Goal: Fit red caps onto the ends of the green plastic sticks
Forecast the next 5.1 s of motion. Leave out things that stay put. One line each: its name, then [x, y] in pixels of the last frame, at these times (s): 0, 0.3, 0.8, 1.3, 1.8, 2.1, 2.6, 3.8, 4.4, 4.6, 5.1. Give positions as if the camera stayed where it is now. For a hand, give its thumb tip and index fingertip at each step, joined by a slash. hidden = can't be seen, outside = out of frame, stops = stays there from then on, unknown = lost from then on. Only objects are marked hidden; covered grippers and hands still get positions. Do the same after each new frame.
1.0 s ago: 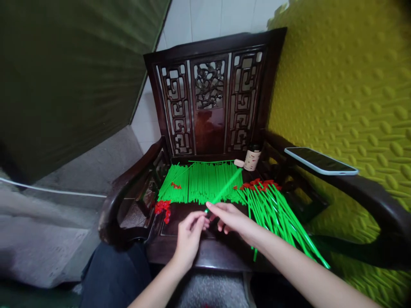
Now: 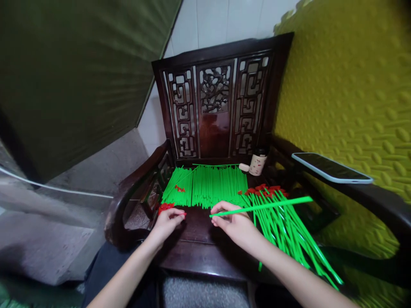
green plastic stick: [262, 207] [267, 190] [260, 178] [264, 178] [259, 173] [265, 171] [291, 200] [233, 237] [210, 214] [210, 218] [207, 217]
small red cap: [184, 215] [200, 207] [206, 197] [203, 204] [202, 206] [204, 209] [202, 212] [199, 196] [201, 200] [200, 203] [200, 207]
left hand: [183, 215]/[185, 215] [196, 205]/[199, 205] [205, 199]/[205, 196] [208, 209]/[209, 210] [206, 210]/[208, 218] [207, 214]/[210, 224] [206, 217]/[210, 231] [196, 208]/[206, 196] [202, 212]/[205, 201] [200, 208]/[205, 203] [199, 211]/[206, 209]
right hand: [213, 217]/[213, 215] [211, 201]/[216, 205] [211, 191]/[215, 197] [211, 195]/[218, 201] [207, 196]/[216, 203] [209, 198]/[217, 204] [209, 207]/[213, 215] [218, 219]/[210, 211] [212, 236]/[206, 224] [210, 238]/[206, 228] [214, 229]/[203, 234]

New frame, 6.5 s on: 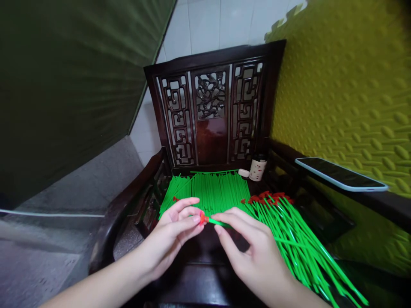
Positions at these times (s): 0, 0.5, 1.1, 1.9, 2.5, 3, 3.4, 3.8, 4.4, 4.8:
green plastic stick: [260, 234] [282, 234] [315, 251] [302, 244] [275, 234] [303, 242] [308, 257] [305, 249] [315, 266] [318, 261]
small red cap: [203, 219] [211, 241] [217, 252] [212, 251] [213, 243] [214, 253] [211, 240] [211, 239] [215, 253] [213, 248]
left hand: [199, 215]/[199, 203] [212, 242]/[207, 232] [218, 253]/[211, 244] [215, 251]/[213, 249] [214, 243]/[215, 234] [218, 253]/[213, 249] [213, 238]/[216, 233] [211, 236]/[214, 230] [217, 254]/[216, 246] [212, 241]/[216, 241]
right hand: [219, 227]/[208, 221] [232, 242]/[215, 240] [242, 257]/[224, 255] [237, 255]/[217, 248] [232, 243]/[216, 231] [248, 253]/[223, 246] [247, 255]/[223, 233] [241, 249]/[223, 234] [253, 268]/[225, 251] [247, 267]/[230, 259]

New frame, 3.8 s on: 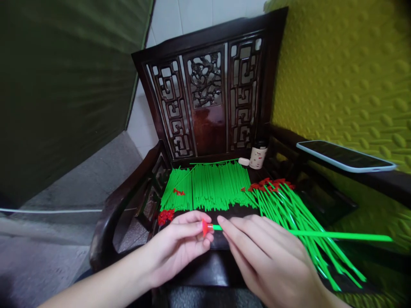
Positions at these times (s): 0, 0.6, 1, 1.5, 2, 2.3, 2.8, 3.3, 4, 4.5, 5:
green plastic stick: [301, 233] [310, 249] [314, 244] [290, 230] [244, 224] [287, 210] hidden hidden hidden hidden hidden
small red cap: [205, 228] [210, 241] [207, 236] [203, 225] [201, 203] [261, 176] hidden hidden hidden hidden hidden
green plastic stick: hidden hidden hidden hidden hidden hidden hidden hidden hidden [192, 201] [251, 225]
left hand: [206, 225]/[209, 219] [211, 242]/[211, 234] [206, 229]/[211, 229] [203, 223]/[205, 218] [196, 208]/[198, 203] [208, 235]/[206, 222] [202, 237]/[205, 214] [189, 219]/[201, 207] [198, 223]/[196, 217] [195, 221]/[197, 218] [222, 269]/[223, 263]
right hand: [235, 236]/[217, 222] [247, 254]/[220, 239] [240, 253]/[223, 246] [234, 230]/[222, 220] [250, 223]/[241, 222] [286, 212]/[283, 208] [287, 207]/[288, 206] [262, 229]/[255, 223] [256, 237]/[249, 234] [252, 242]/[246, 240] [230, 255]/[225, 250]

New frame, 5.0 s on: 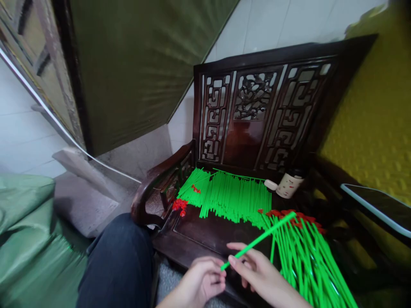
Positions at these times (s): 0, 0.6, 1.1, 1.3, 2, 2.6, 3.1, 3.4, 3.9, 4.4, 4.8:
green plastic stick: [258, 240] [277, 263] [305, 249] [296, 238] [273, 226] [244, 203] [226, 194] [223, 191] [243, 236] [229, 192] [217, 204]
small red cap: hidden hidden [203, 233] [208, 241] [203, 249] [193, 248] [183, 243] [178, 239] [178, 237] [184, 240] [184, 244]
left hand: [218, 263]/[221, 260] [188, 213]/[188, 212] [202, 230]/[204, 226] [205, 240]/[207, 233] [202, 246]/[202, 239] [194, 246]/[195, 242] [183, 244]/[183, 238] [180, 244]/[177, 234] [182, 241]/[179, 232] [188, 239]/[185, 236] [187, 243]/[183, 241]
right hand: [230, 254]/[226, 250] [233, 248]/[231, 258] [226, 237]/[226, 237] [221, 235]/[220, 238] [214, 239]/[216, 244] [199, 232]/[203, 244] [186, 227]/[194, 236] [182, 222]/[188, 229] [185, 234]/[182, 242] [192, 218]/[198, 222] [193, 220]/[203, 227]

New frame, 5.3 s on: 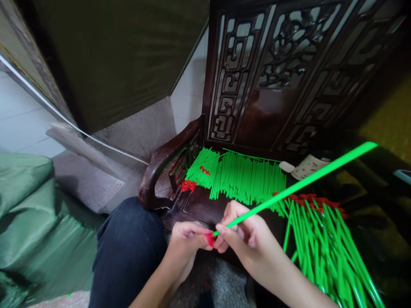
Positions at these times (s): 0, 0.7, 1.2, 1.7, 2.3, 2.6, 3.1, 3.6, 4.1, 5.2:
green plastic stick: [295, 188] [265, 183] [243, 190] [252, 195] [305, 190] [271, 185] [241, 188] [263, 197] [264, 182] [259, 193]
left hand: [214, 236]/[208, 233] [211, 235]/[212, 233] [220, 241]/[220, 241] [214, 239]/[212, 241] [213, 239]/[213, 242] [213, 235]/[214, 239] [216, 239]/[216, 237] [210, 237]/[209, 244] [214, 235]/[212, 235] [213, 236]/[212, 241]
right hand: [215, 223]/[226, 234] [214, 220]/[228, 221] [221, 213]/[225, 212] [220, 217]/[228, 221] [221, 228]/[227, 235] [219, 220]/[227, 225] [217, 212]/[227, 217] [218, 217]/[229, 223] [215, 217]/[229, 219] [220, 216]/[231, 217]

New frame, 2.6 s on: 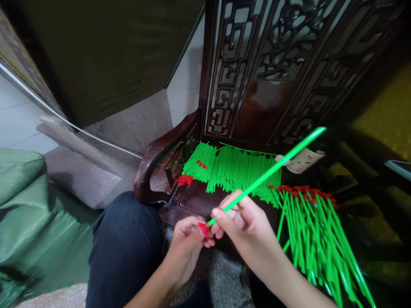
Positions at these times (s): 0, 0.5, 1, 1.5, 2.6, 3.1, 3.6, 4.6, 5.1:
green plastic stick: [266, 175] [237, 180] [258, 187] [259, 173] [254, 184] [254, 174] [236, 182] [227, 174] [220, 175]
small red cap: [204, 228] [209, 232] [204, 231] [206, 229] [204, 228] [206, 228] [203, 225] [194, 214] [201, 228]
left hand: [208, 227]/[209, 231] [211, 231]/[212, 229] [205, 229]/[205, 235] [209, 227]/[207, 227] [209, 227]/[207, 232] [207, 224]/[206, 214] [204, 223]/[204, 219] [196, 212]/[197, 211] [204, 227]/[204, 225]
right hand: [214, 212]/[222, 216] [212, 203]/[222, 208] [214, 208]/[224, 214] [210, 209]/[224, 210] [215, 207]/[226, 208] [209, 207]/[226, 208] [211, 198]/[220, 205] [210, 185]/[211, 188] [205, 194]/[207, 188]

